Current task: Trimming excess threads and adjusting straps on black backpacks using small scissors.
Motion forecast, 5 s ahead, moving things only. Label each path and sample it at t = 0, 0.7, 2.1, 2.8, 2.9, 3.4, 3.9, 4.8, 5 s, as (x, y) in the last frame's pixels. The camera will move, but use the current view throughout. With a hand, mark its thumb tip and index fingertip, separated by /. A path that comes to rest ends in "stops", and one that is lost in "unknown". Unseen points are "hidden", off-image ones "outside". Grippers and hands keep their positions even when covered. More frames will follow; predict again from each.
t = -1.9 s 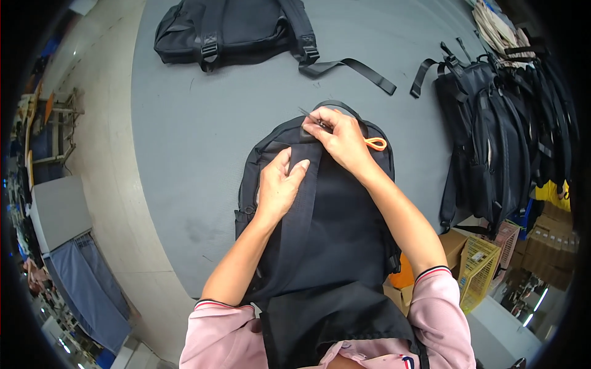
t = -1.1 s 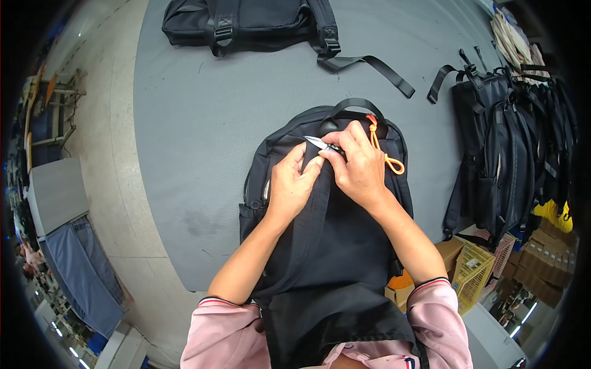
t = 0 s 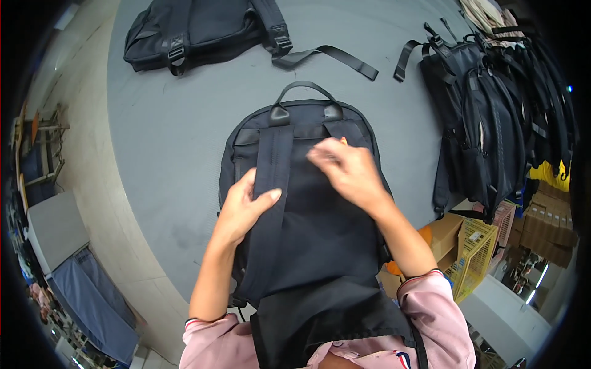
black backpack: (307, 196) (328, 224) (305, 237) (312, 247) (310, 244) (311, 251) (307, 255) stops
small thread scissors with orange cord: (325, 155) (444, 177) (325, 194) (336, 224) (319, 226) (309, 233) (341, 257) (332, 267) (329, 265)
left hand: (278, 191)/(276, 169) (228, 121)/(238, 111) (308, 261)/(299, 239) (302, 274)/(302, 249) (301, 274)/(303, 244) (300, 260)/(297, 257) (282, 277)/(285, 250) stops
right hand: (313, 155)/(318, 154) (426, 181)/(420, 172) (302, 210)/(301, 194) (317, 237)/(328, 218) (296, 240)/(306, 214) (287, 232)/(293, 202) (325, 261)/(332, 242) (331, 268)/(331, 262) (329, 267)/(328, 262)

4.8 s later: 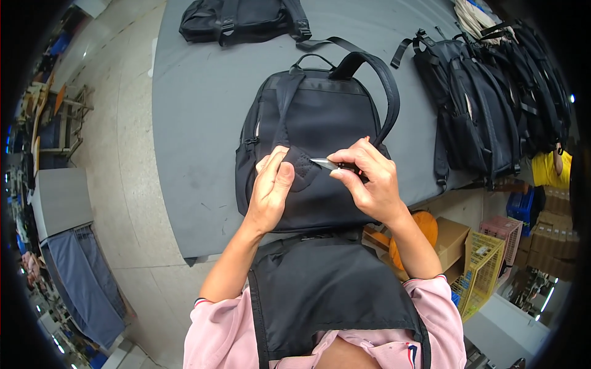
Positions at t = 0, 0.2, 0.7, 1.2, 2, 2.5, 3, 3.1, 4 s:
black backpack: (312, 149) (312, 150) (307, 150) (306, 153) (305, 152) (298, 154) (300, 153) (300, 154) (297, 158)
small thread scissors with orange cord: (337, 166) (334, 166) (322, 159) (321, 164) (324, 173) (312, 190) (315, 193) (313, 193) (311, 202)
left hand: (289, 162)/(295, 158) (290, 162)/(295, 159) (321, 112)/(324, 133) (286, 185)/(291, 171) (281, 149)/(289, 150) (286, 158)/(299, 159) (288, 162)/(301, 162) (287, 164)/(300, 165) (284, 220)/(261, 180)
right hand: (336, 170)/(335, 158) (334, 171)/(333, 160) (310, 163)/(311, 140) (313, 169)/(312, 162) (313, 182)/(321, 162) (311, 197)/(314, 182) (315, 199)/(319, 185) (313, 200)/(315, 188) (291, 215)/(288, 194)

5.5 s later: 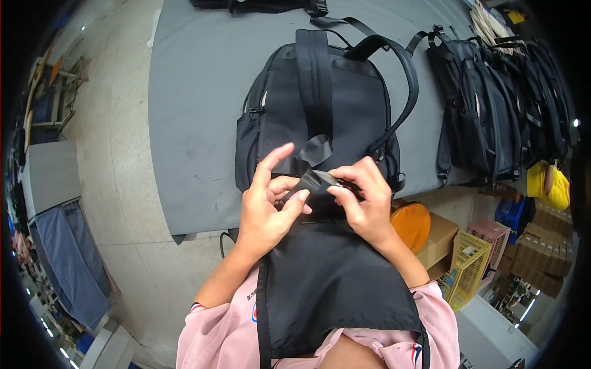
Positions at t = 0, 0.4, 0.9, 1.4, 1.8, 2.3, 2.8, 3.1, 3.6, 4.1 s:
black backpack: (319, 129) (321, 128) (322, 125) (322, 123) (322, 123) (320, 123) (319, 134) (331, 135) (349, 136) (345, 135)
small thread scissors with orange cord: (337, 183) (358, 150) (377, 163) (366, 145) (357, 162) (361, 165) (305, 212) (353, 217) (352, 231) (354, 247)
left hand: (302, 193)/(282, 146) (312, 177)/(314, 146) (324, 159)/(322, 159) (329, 157)/(328, 159) (323, 152)/(324, 156) (312, 142)/(313, 142) (249, 185)/(255, 169) (306, 181)/(294, 172) (354, 182)/(332, 185) (354, 174)/(336, 181)
right hand: (334, 188)/(336, 172) (336, 153)/(337, 163) (357, 147)/(371, 125) (346, 145)/(344, 148) (352, 166)/(357, 152) (355, 164)/(359, 152) (310, 215)/(303, 195) (357, 208)/(350, 198) (354, 219)/(353, 206) (353, 237)/(349, 223)

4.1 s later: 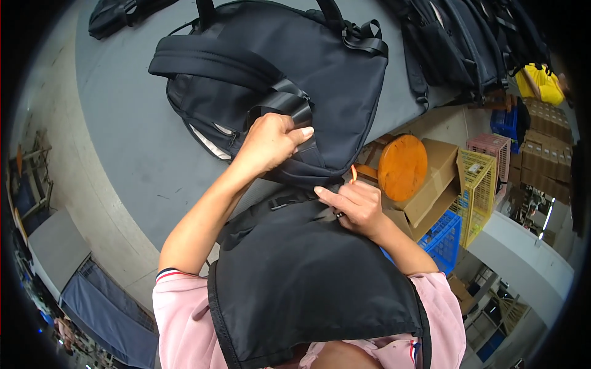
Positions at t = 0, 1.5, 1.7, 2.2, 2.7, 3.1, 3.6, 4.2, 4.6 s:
black backpack: (282, 92) (283, 84) (278, 88) (271, 90) (268, 90) (268, 86) (248, 96) (263, 92) (265, 93)
small thread scissors with orange cord: (335, 214) (348, 169) (342, 170) (344, 149) (348, 149) (345, 154) (354, 110) (350, 116) (354, 126)
left hand: (309, 131)/(292, 145) (314, 164)/(319, 125) (304, 157)/(303, 139) (303, 163)/(306, 146) (303, 164)/(307, 146) (275, 169)/(285, 146) (277, 102)/(283, 83) (335, 80)/(340, 71) (343, 72)/(327, 84)
right hand: (333, 202)/(319, 189) (342, 151)/(355, 150) (330, 155)/(343, 151) (354, 158)/(348, 139) (357, 154)/(353, 140) (352, 159)/(351, 143) (346, 99)/(348, 93) (328, 111)/(333, 108) (333, 136)/(332, 115)

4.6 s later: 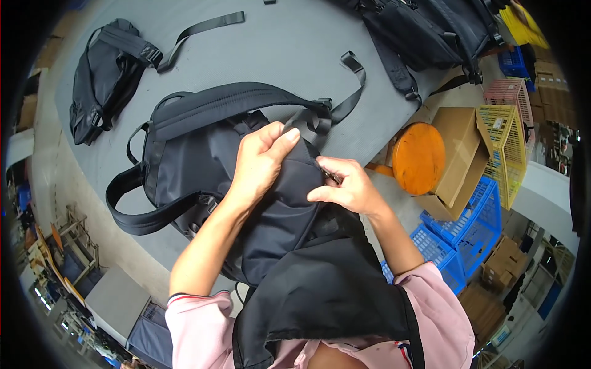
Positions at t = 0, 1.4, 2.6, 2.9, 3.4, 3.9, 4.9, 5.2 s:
black backpack: (233, 184) (226, 192) (212, 218) (214, 219) (205, 238) stops
small thread scissors with orange cord: (331, 175) (352, 218) (283, 149) (283, 134) (267, 149) (311, 190) (326, 181) (288, 191)
left hand: (297, 131)/(286, 150) (271, 166)/(276, 161) (276, 237)/(272, 230) (277, 216)/(272, 205) (271, 244)/(276, 209) (291, 235)/(276, 220) (243, 240)/(256, 237) (285, 244)/(303, 239)
right hand: (310, 195)/(305, 172) (318, 225)/(326, 221) (271, 172)/(262, 140) (267, 150)/(260, 159) (243, 165)/(234, 175) (297, 198)/(301, 169) (311, 195)/(310, 180) (274, 206)/(271, 208)

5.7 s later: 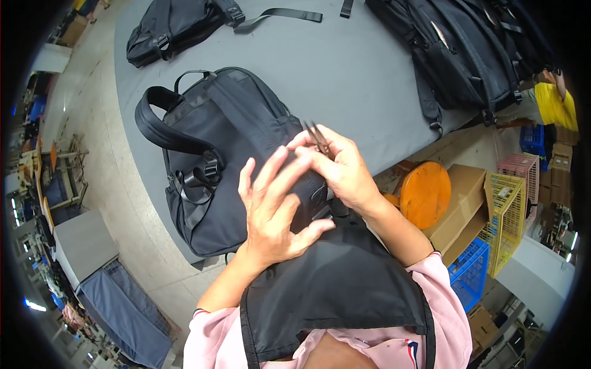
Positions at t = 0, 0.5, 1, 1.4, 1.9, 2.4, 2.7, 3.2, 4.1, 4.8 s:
small thread scissors with orange cord: (319, 141) (336, 174) (361, 182) (343, 176) (344, 180) (373, 187) (349, 187) (379, 176) (373, 177) (363, 179)
left hand: (332, 220)/(297, 204) (322, 200)/(301, 191) (329, 193)/(315, 179) (328, 196)/(317, 182) (327, 199)/(317, 186) (271, 183)/(250, 175) (256, 192)/(238, 202) (347, 201)/(333, 173) (326, 157)/(337, 161) (326, 158)/(339, 164)
right hand: (298, 152)/(294, 144) (340, 170)/(337, 166) (350, 186)/(359, 171) (346, 182)/(350, 168) (343, 185)/(348, 173) (356, 184)/(364, 185) (339, 186)/(333, 181) (354, 175)/(357, 155) (363, 179)/(373, 165) (357, 183)/(368, 170)

